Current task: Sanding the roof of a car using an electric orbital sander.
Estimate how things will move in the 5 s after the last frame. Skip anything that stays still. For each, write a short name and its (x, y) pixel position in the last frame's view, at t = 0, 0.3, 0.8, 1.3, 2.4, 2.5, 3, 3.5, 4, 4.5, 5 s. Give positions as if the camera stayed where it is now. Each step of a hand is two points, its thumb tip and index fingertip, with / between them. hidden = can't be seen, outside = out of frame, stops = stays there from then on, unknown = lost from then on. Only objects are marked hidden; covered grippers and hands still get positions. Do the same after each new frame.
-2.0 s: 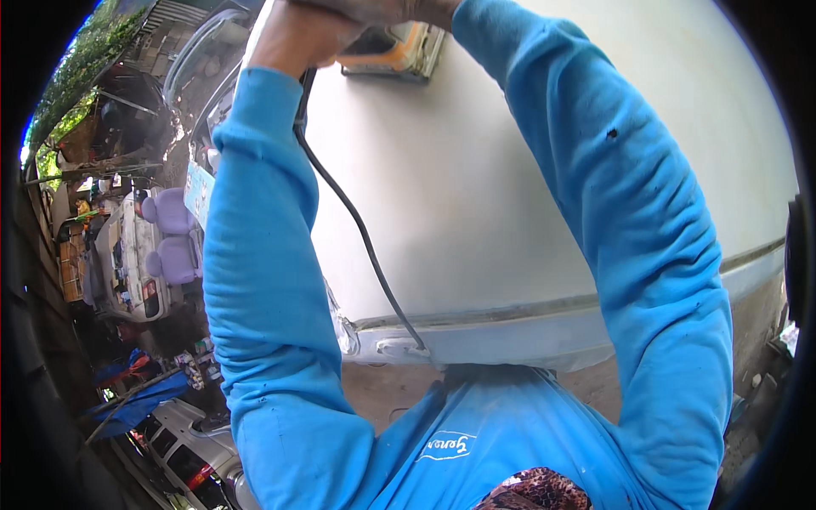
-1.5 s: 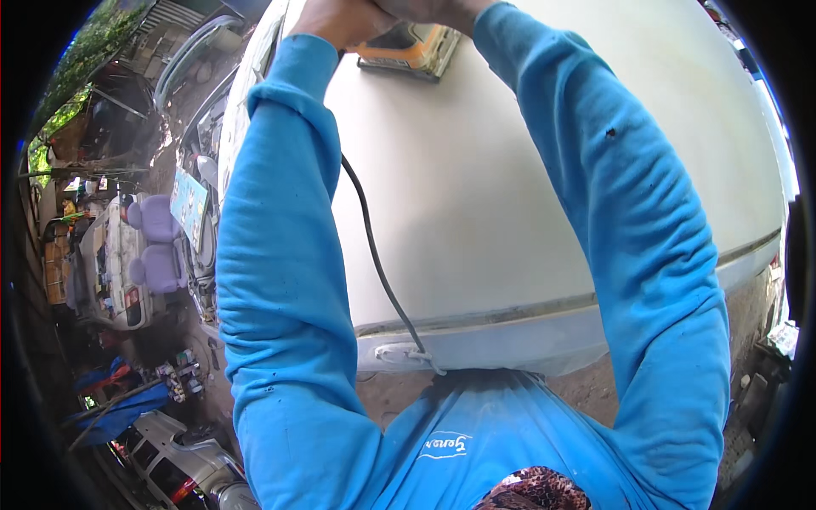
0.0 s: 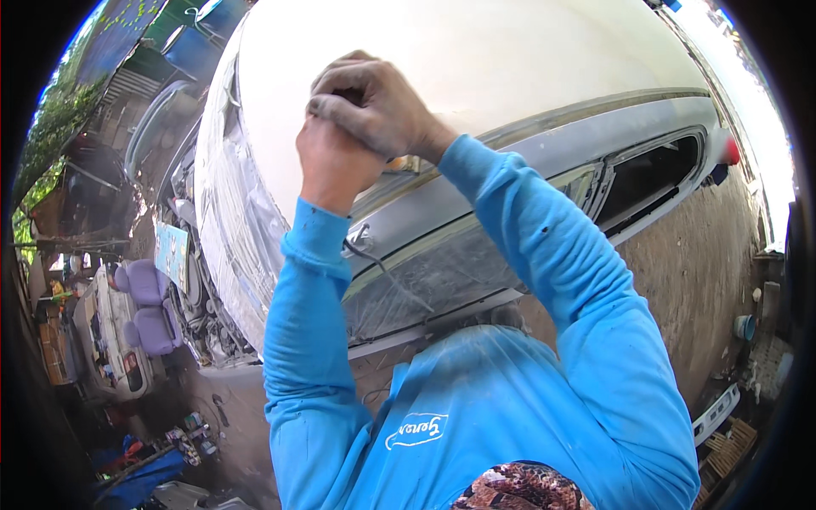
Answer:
orange and grey electric sander: (380, 147) (308, 192) (450, 118) (570, 80) (397, 82) (459, 68) (498, 48) (344, 86) (285, 123) (507, 23) (475, 2)
left hand: (385, 134)/(363, 88) (303, 177)/(277, 145) (448, 107)/(438, 64) (570, 64)/(565, 45) (357, 39)/(343, 19) (423, 11)/outside (538, 193)/(511, 131) (476, 256)/(450, 214) (338, 277)/(333, 268) (342, 249)/(330, 241) (336, 243)/(328, 244)
right hand: (318, 109)/(314, 105) (239, 196)/(241, 189) (415, 63)/(402, 62) (578, 13)/(563, 20) (380, 78)/(383, 41) (437, 54)/(436, 27) (486, 24)/(485, 5) (320, 81)/(310, 57) (261, 125)/(250, 107) outside outside

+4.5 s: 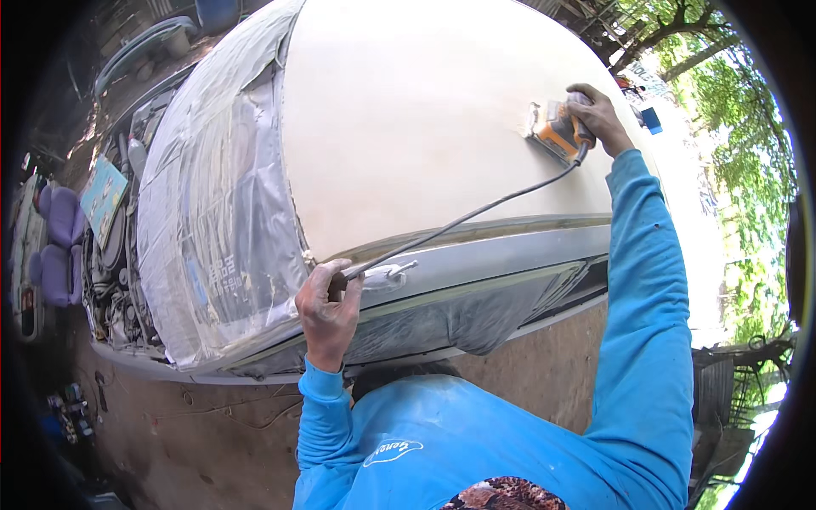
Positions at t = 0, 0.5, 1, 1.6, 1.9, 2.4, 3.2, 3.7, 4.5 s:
orange and grey electric sander: (561, 129) (542, 98) (546, 78) (549, 79) (542, 87) (548, 84) stops
left hand: (356, 276)/(349, 264) (350, 268)/(342, 266) (393, 256)/(384, 243) (406, 246)/(408, 205) (402, 260)/(408, 220) (398, 256)/(402, 219) (410, 266)/(418, 228) (415, 265)/(419, 227) (417, 264)/(420, 220)
right hand: (567, 105)/(565, 89) (548, 77)/(546, 64) (549, 54)/(551, 55) (548, 46)/(556, 49) (534, 48)/(547, 60) (551, 62)/(555, 65) (555, 66)/(558, 68) (549, 45)/(556, 56) (553, 38)/(559, 53)

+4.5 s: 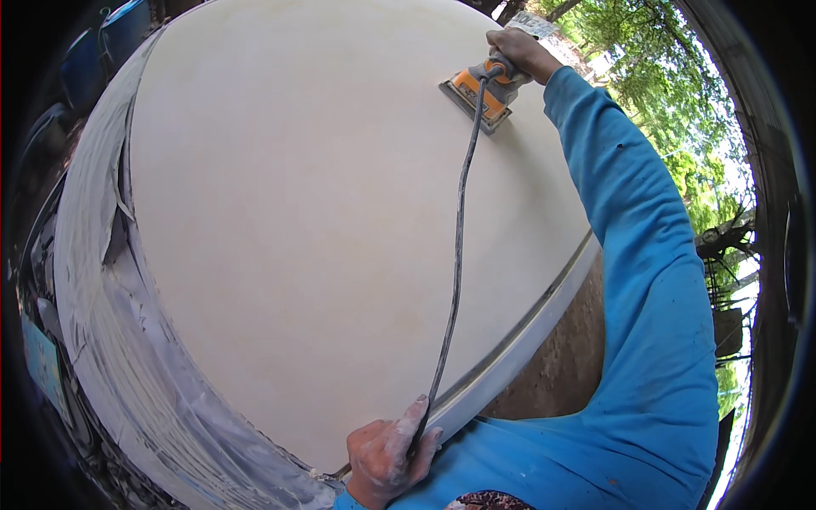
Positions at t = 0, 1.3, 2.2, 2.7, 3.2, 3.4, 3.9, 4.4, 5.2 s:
orange and grey electric sander: (483, 92) (432, 62) (447, 67) (442, 65) (458, 72) (440, 56) (442, 53) (384, 47) (419, 52)
left hand: (431, 429)/(421, 398) (439, 430)/(428, 399) (440, 433)/(431, 399) (444, 433)/(437, 400) (445, 434)/(438, 400) (442, 430)/(430, 393) (440, 431)/(435, 398) stops
right hand: (489, 35)/(496, 53) (432, 23)/(435, 23) (448, 29)/(457, 32) (445, 27)/(451, 30) (461, 35)/(466, 37) (441, 19)/(448, 19) (440, 3)/(450, 16) (372, 10)/(380, 4) outside/(423, 11)

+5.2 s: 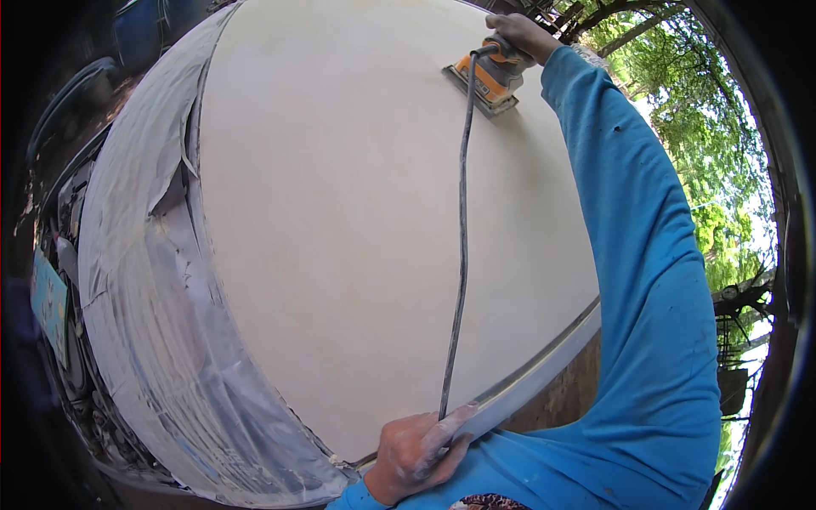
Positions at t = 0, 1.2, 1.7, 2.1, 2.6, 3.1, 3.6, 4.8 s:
orange and grey electric sander: (488, 76) (360, 51) (258, 65) (245, 72) (240, 71) (239, 104) (241, 99) (243, 108)
left hand: (461, 436)/(470, 403) (472, 447)/(486, 422) (469, 443)/(479, 416) (474, 447)/(483, 422) (475, 448)/(482, 422) (474, 451)/(485, 424) (471, 455)/(479, 432) (459, 453)/(454, 421)
right hand: (487, 22)/(497, 38) (340, 13)/(351, 7) (218, 36)/(231, 31) (199, 48)/(220, 40) (197, 53)/(218, 42) (197, 76)/(218, 61) (202, 76)/(221, 65) (202, 84)/(222, 76)

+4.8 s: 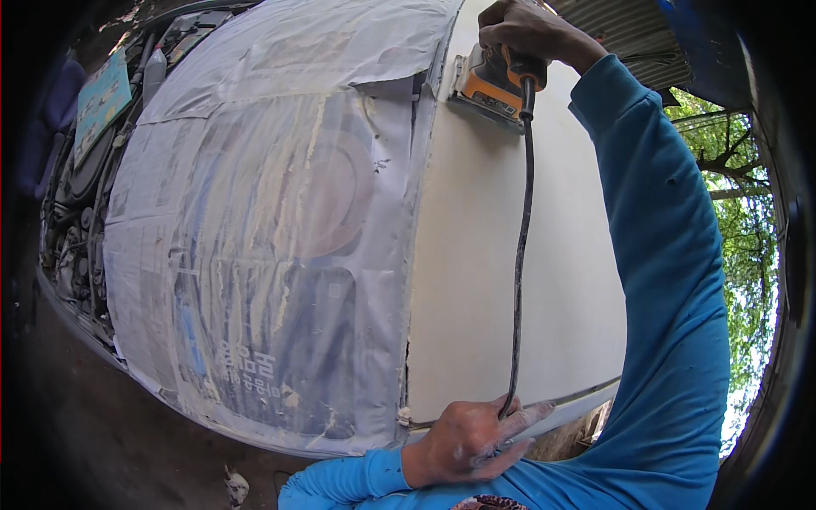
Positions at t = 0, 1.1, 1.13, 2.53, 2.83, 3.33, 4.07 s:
orange and grey electric sander: (496, 84) (479, 180) (479, 185) (576, 376) (538, 383) (480, 382) (586, 367)
left hand: (523, 438)/(552, 400) (520, 479)/(545, 457) (519, 482)/(544, 461) (505, 501)/(526, 486) (499, 500)/(519, 486) (482, 498)/(500, 484) (473, 479)/(496, 476)
right hand: (486, 41)/(495, 48) (463, 138)/(478, 130) (463, 143)/(478, 134) (593, 367)/(592, 352) (549, 378)/(549, 352) (481, 368)/(486, 341) (616, 344)/(610, 333)

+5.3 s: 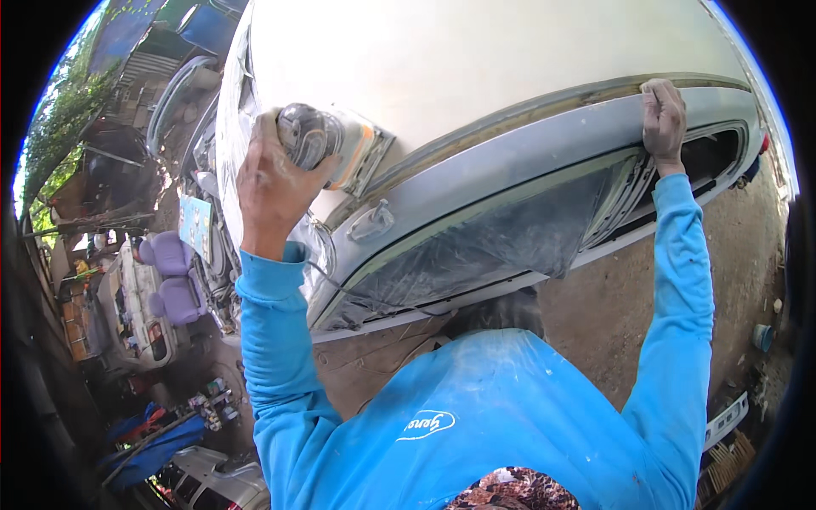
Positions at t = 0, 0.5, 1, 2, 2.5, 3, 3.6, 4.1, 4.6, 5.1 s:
orange and grey electric sander: (338, 148) (303, 163) (432, 80) (364, 34) (475, 62) (511, 70) (577, 60) (632, 53) (652, 36) (502, 43)
left hand: (328, 157)/(289, 107) (301, 165)/(261, 124) (426, 83)/(404, 12) (368, 28)/outside (464, 66)/outside (494, 87)/(523, 15) (561, 73)/(596, 18) (620, 58)/(651, 18) (651, 35)/outside (496, 43)/outside
right hand: (647, 89)/(648, 89) (644, 86)/(644, 87) (642, 87)/(642, 88) (642, 90)/(639, 88) (644, 88)/(642, 88) (647, 88)/(646, 87) (646, 87)/(645, 86) (658, 92)/(658, 92) (664, 95)/(666, 98) (664, 95)/(665, 97)

